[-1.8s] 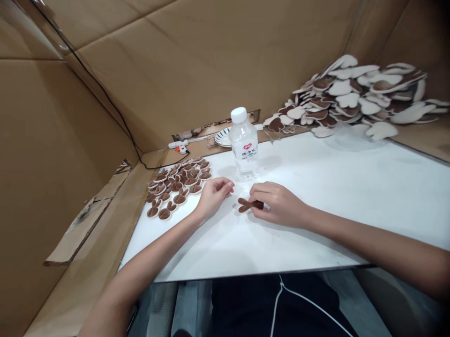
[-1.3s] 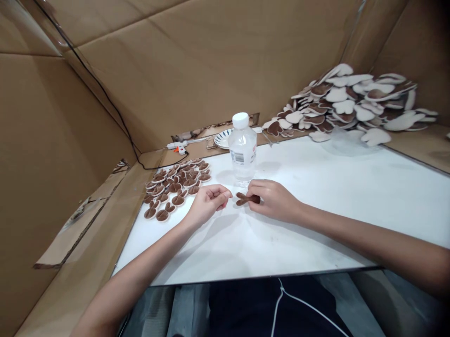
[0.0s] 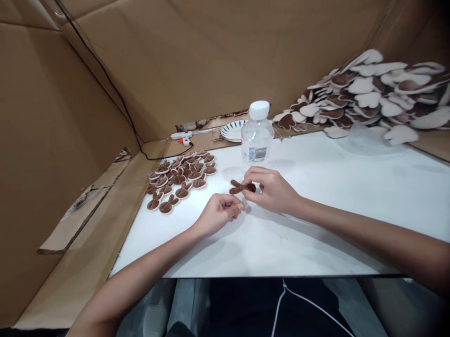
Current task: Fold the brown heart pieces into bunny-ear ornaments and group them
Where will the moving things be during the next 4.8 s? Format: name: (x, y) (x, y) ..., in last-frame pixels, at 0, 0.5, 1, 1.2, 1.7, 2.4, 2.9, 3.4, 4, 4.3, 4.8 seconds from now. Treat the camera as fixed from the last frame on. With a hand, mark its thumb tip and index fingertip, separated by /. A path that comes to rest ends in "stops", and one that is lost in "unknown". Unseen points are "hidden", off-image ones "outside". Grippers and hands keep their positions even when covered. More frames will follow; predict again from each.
brown and white fabric heart piece: (243, 187) (243, 190) (243, 189) (243, 190) (244, 193) (247, 194) (242, 190) (239, 189) (239, 194) (240, 196) (241, 200)
left hand: (246, 206)/(244, 213) (248, 209)/(246, 216) (245, 205)/(242, 212) (242, 202)/(239, 207) (242, 185)/(242, 189) (239, 193)/(239, 202) (235, 205)/(236, 212) (240, 201)/(239, 206) (235, 200)/(236, 201) (233, 195)/(238, 197) (239, 194)/(238, 201)
right hand: (247, 189)/(244, 190) (247, 191)/(244, 193) (249, 191)/(243, 191) (248, 192)/(244, 193) (251, 195)/(246, 197) (250, 197)/(248, 198) (246, 193)/(243, 195) (242, 192)/(241, 194) (245, 196)/(242, 197) (248, 198)/(242, 200) (248, 201)/(246, 205)

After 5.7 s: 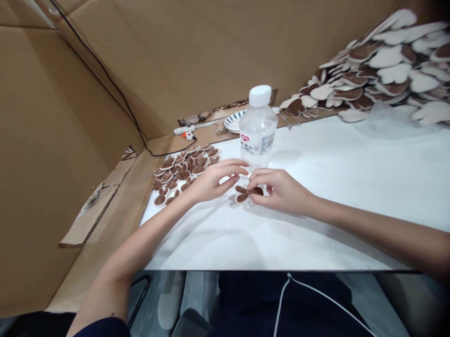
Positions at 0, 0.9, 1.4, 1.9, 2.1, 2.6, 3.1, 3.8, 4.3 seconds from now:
brown and white fabric heart piece: (248, 193) (250, 197) (245, 182) (259, 164) (249, 179) (245, 175) (246, 168) (246, 177) (246, 181)
clear plastic bottle with white cap: (258, 129) (258, 129) (257, 128) (254, 122) stops
left hand: (238, 178)/(248, 177) (243, 179)/(242, 186) (248, 201)/(245, 205) (255, 209)/(249, 214) (257, 213)/(251, 218) (256, 220)/(248, 226) (250, 216)/(244, 221) (236, 164)/(234, 165) (245, 161)/(242, 165)
right hand: (254, 194)/(249, 197) (253, 199)/(250, 201) (250, 184)/(246, 185) (262, 167)/(257, 168) (255, 180)/(250, 182) (251, 177)/(245, 178) (253, 170)/(247, 171) (252, 178)/(247, 179) (252, 183)/(248, 184)

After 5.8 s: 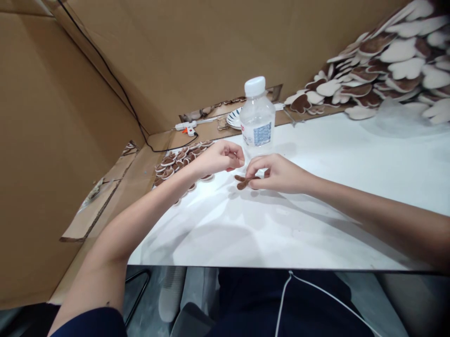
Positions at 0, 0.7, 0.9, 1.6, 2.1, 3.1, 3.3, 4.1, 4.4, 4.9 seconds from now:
left hand: (241, 166)/(242, 167) (242, 188)/(241, 194) (242, 184)/(239, 187) (246, 174)/(246, 179) (245, 186)/(244, 187) (244, 174)/(247, 177) (245, 176)/(247, 180) (242, 189)/(245, 192) (243, 185)/(238, 188) (246, 179)/(236, 188)
right hand: (252, 184)/(248, 185) (248, 177)/(246, 176) (249, 180)/(245, 179) (252, 181)/(250, 183) (250, 176)/(248, 179) (252, 184)/(250, 186) (253, 183)/(252, 186) (248, 174)/(245, 176) (249, 177)/(247, 178) (251, 177)/(248, 176)

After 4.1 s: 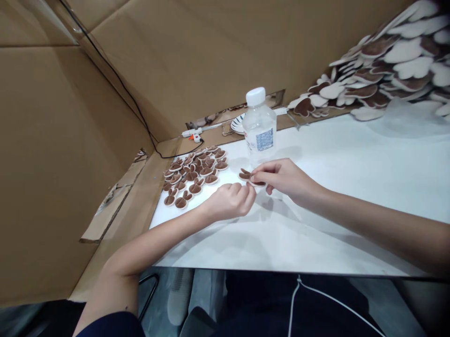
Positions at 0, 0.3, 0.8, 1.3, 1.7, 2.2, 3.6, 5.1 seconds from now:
brown and white fabric heart piece: (250, 177) (248, 179) (250, 176) (246, 179) (247, 179) (250, 182) (239, 185) (250, 195)
clear plastic bottle with white cap: (260, 126) (260, 126) (260, 126) (260, 126) (260, 126) (260, 126) (259, 129) (252, 139)
left hand: (246, 193)/(249, 195) (247, 189)/(243, 192) (250, 183)/(240, 192) (247, 182)/(243, 188) (250, 183)/(246, 186) (249, 182)/(246, 183) (241, 179)/(246, 179) (248, 190)/(249, 168)
right hand: (252, 179)/(249, 180) (252, 181)/(251, 182) (255, 181)/(251, 180) (252, 183)/(249, 183) (252, 182)/(249, 182) (252, 186)/(249, 187) (251, 172)/(249, 178) (260, 190)/(257, 196)

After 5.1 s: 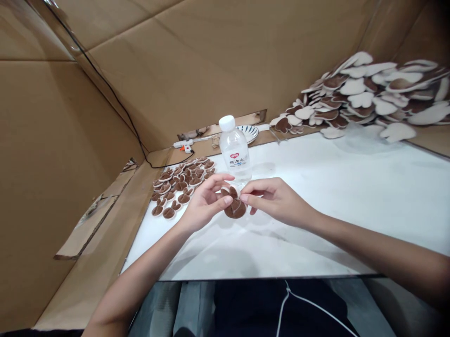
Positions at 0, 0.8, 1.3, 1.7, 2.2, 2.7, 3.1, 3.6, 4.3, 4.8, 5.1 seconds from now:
brown and white fabric heart piece: (233, 203) (231, 207) (238, 212) (239, 203) (237, 199) (237, 204) (237, 201) (238, 200) (235, 200) (240, 209) (250, 224)
left hand: (232, 199)/(233, 178) (229, 203)/(230, 185) (238, 204)/(235, 196) (246, 214)/(241, 199) (233, 196)/(239, 205) (235, 198)/(236, 200) (236, 199)/(242, 199) (234, 198)/(241, 201) (231, 196)/(238, 196) (237, 201)/(237, 199) (246, 213)/(238, 204)
right hand: (242, 198)/(240, 205) (242, 207)/(243, 212) (244, 211)/(244, 216) (242, 207)/(238, 211) (244, 205)/(246, 213) (247, 207)/(245, 214) (245, 205)/(244, 210) (250, 204)/(252, 210) (242, 202)/(246, 209) (241, 207)/(242, 209) (238, 209)/(242, 211)

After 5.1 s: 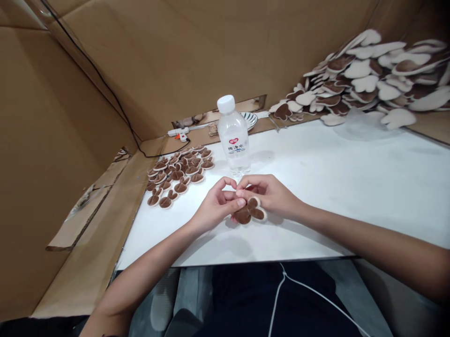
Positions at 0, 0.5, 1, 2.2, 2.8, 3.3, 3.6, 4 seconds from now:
brown and white fabric heart piece: (249, 211) (238, 190) (245, 189) (240, 190) (238, 186) (238, 192) stops
left hand: (246, 200)/(237, 191) (236, 197)/(233, 186) (236, 197)/(242, 185) (243, 200)/(237, 183) (238, 192)/(236, 188) (236, 197)/(236, 198) (240, 196)/(240, 198) (234, 189)/(234, 191)
right hand: (237, 196)/(241, 198) (245, 189)/(241, 185) (244, 194)/(242, 183) (242, 185)/(243, 192) (240, 196)/(241, 196) (245, 190)/(246, 197) (244, 189)/(242, 196) (242, 186)/(244, 197)

